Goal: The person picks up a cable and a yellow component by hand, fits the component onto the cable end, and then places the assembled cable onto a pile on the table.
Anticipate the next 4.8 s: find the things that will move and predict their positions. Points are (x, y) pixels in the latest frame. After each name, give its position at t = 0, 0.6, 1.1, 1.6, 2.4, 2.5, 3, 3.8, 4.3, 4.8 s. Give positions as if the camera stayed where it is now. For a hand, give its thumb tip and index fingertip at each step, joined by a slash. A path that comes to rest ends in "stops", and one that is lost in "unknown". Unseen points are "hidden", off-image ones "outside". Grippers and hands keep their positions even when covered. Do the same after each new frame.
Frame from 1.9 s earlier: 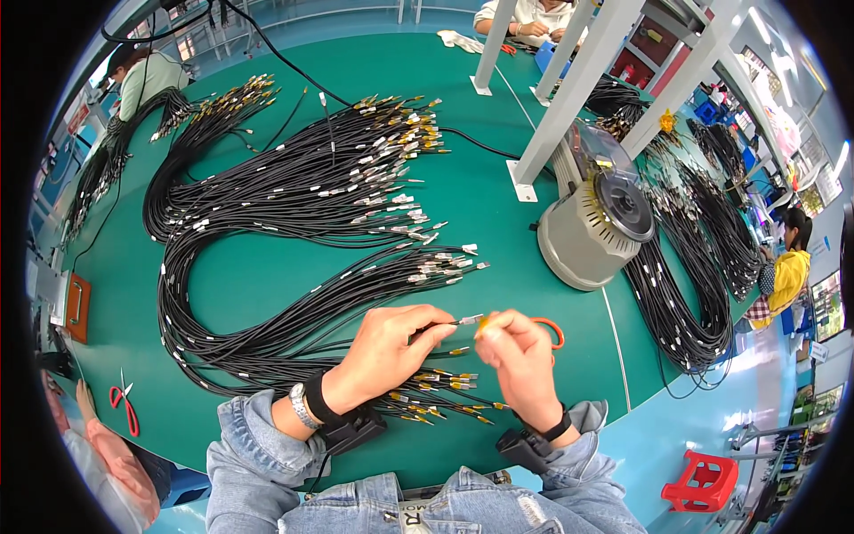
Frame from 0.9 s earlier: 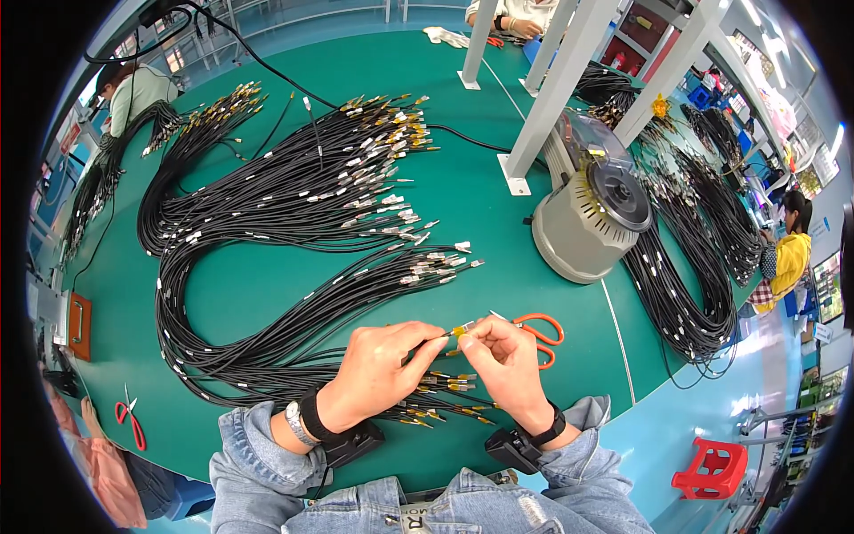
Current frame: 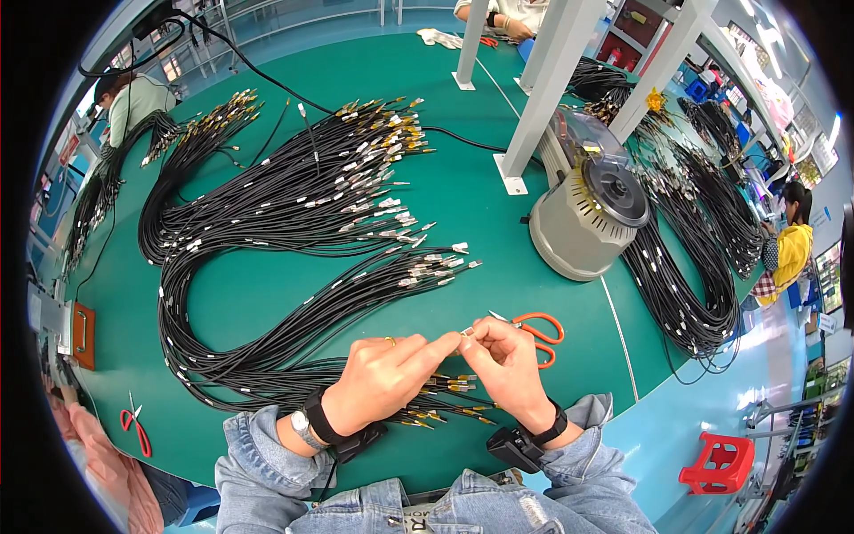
yellow tape piece: hidden hidden hidden hidden hidden hidden hidden hidden (601, 213) (622, 212)
left hand: (435, 353)/(451, 336) (437, 350)/(443, 331) (438, 350)/(439, 341) (434, 347)/(425, 350) (433, 343)/(435, 361) (433, 342)/(435, 361) (429, 336)/(432, 364) (432, 348)/(431, 380) (416, 332)/(414, 318) (390, 313)/(390, 300)
right hand: (460, 343)/(463, 349) (457, 354)/(457, 352) (453, 349)/(452, 345) (455, 349)/(452, 344) (454, 347)/(452, 343) (453, 345)/(452, 342) (451, 342)/(447, 327) (449, 353)/(446, 333) (609, 222)/(596, 221) (615, 219)/(603, 224)

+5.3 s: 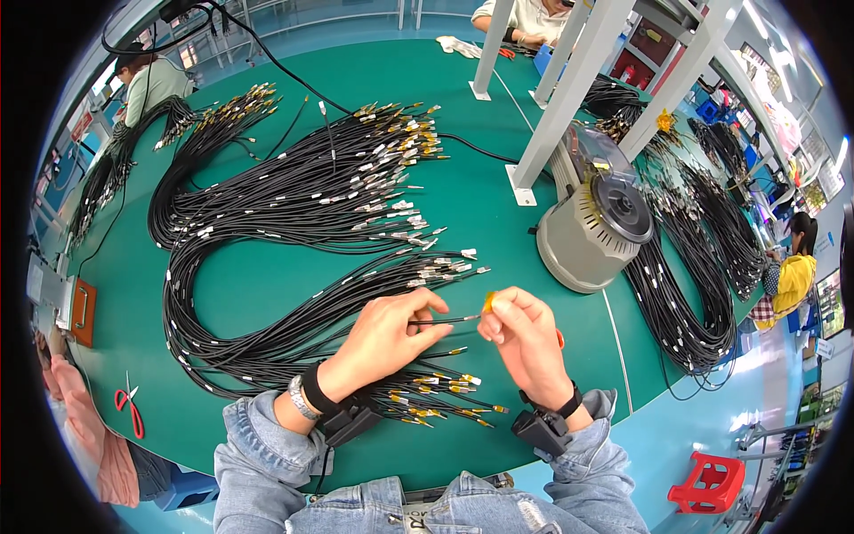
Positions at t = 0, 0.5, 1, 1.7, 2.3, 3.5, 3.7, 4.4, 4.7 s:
black cable with metal connector: (440, 322) (450, 323) (451, 336) (453, 341) (456, 343) (455, 343) (456, 340) (455, 330) (455, 329)
yellow tape piece: (490, 302) (472, 334) (463, 339) (466, 340) (467, 340) (466, 341) (467, 337) (465, 326) (466, 327)
left hand: (443, 331)/(434, 316) (443, 328)/(441, 330) (446, 336)/(435, 346) (448, 345)/(443, 347) (440, 346)/(463, 333) (455, 344)/(463, 326) (454, 350)/(463, 332) (440, 335)/(451, 318) (441, 337)/(449, 320)
right hand: (499, 300)/(499, 318) (481, 329)/(478, 342) (472, 337)/(470, 350) (473, 336)/(475, 353) (473, 342)/(474, 351) (471, 348)/(474, 350) (470, 347)/(474, 343) stops

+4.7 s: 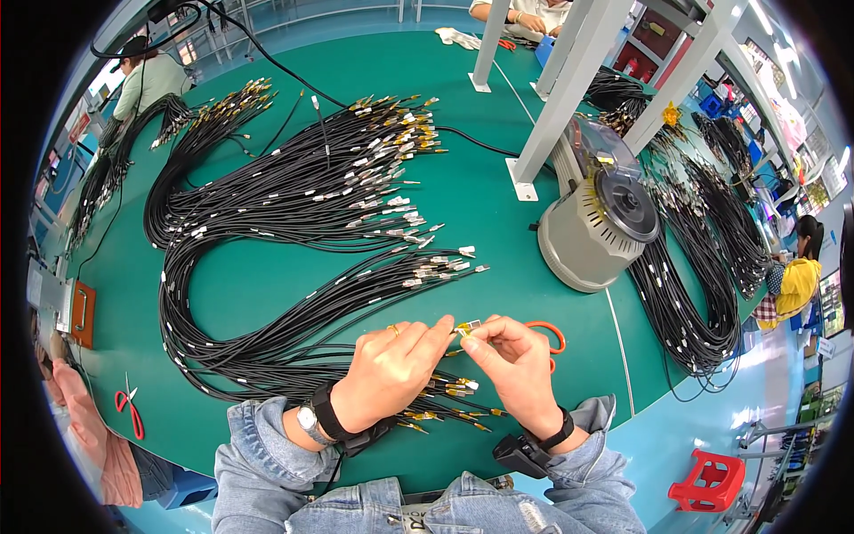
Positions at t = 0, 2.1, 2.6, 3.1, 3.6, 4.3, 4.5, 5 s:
left hand: (438, 339)/(446, 322) (440, 346)/(439, 349) (439, 346)/(453, 338) (436, 345)/(455, 331) (447, 340)/(461, 320) (452, 342)/(456, 333) (444, 333)/(440, 324) (445, 337)/(438, 336)

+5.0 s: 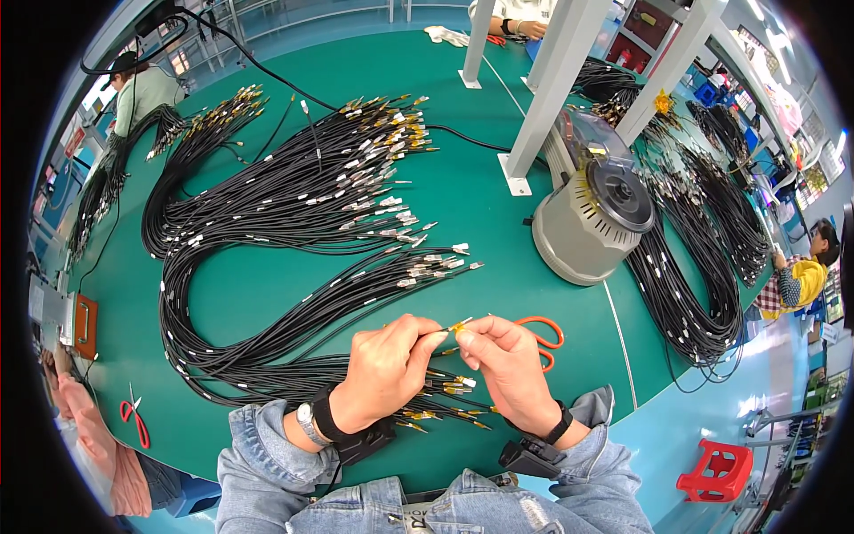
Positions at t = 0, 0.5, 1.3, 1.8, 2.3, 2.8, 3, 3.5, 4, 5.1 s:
black cable with metal connector: hidden hidden hidden hidden hidden (392, 299) (398, 297) (397, 330) (408, 342) (413, 344)
yellow tape piece: hidden hidden hidden hidden hidden (655, 183) (636, 181) (417, 354) (420, 350) (420, 347)
left hand: (439, 335)/(431, 335) (438, 333)/(432, 339) (442, 331)/(440, 352) (434, 333)/(429, 327) (375, 315)/(374, 298) (374, 308)/(370, 298) (385, 310)/(377, 300) (399, 339)/(393, 325) (404, 348)/(401, 335) (394, 354)/(410, 341)
right hand: (464, 338)/(459, 337) (462, 335)/(455, 333) (460, 338)/(455, 327) (537, 272)/(533, 260) (598, 204)/(589, 212) (640, 186)/(651, 178) (632, 192)/(641, 185) (423, 357)/(419, 363) (427, 349)/(425, 358) (425, 348)/(422, 354)

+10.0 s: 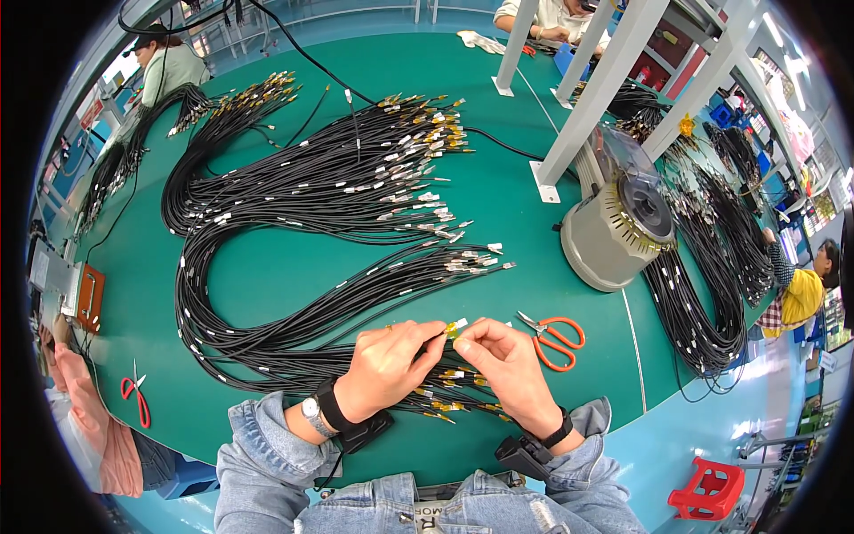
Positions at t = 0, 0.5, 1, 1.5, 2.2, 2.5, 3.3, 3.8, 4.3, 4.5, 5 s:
black cable with metal connector: (442, 332) (443, 332) (428, 321) (440, 331) (437, 331) (442, 333) (444, 339) (440, 338) (441, 345) (480, 336) (480, 336)
yellow tape piece: (451, 330) (454, 332) (437, 314) (450, 327) (446, 324) (452, 328) (454, 335) (449, 333) (452, 344) (496, 332) (496, 332)
left hand: (439, 336)/(438, 330) (441, 337)/(435, 334) (429, 326)/(424, 326) (439, 334)/(431, 334) (435, 335)/(430, 340) (438, 335)/(432, 340) (438, 336)/(438, 359) (435, 329)/(434, 358) (443, 347)/(435, 352) (442, 361)/(436, 349) (420, 325)/(414, 316)

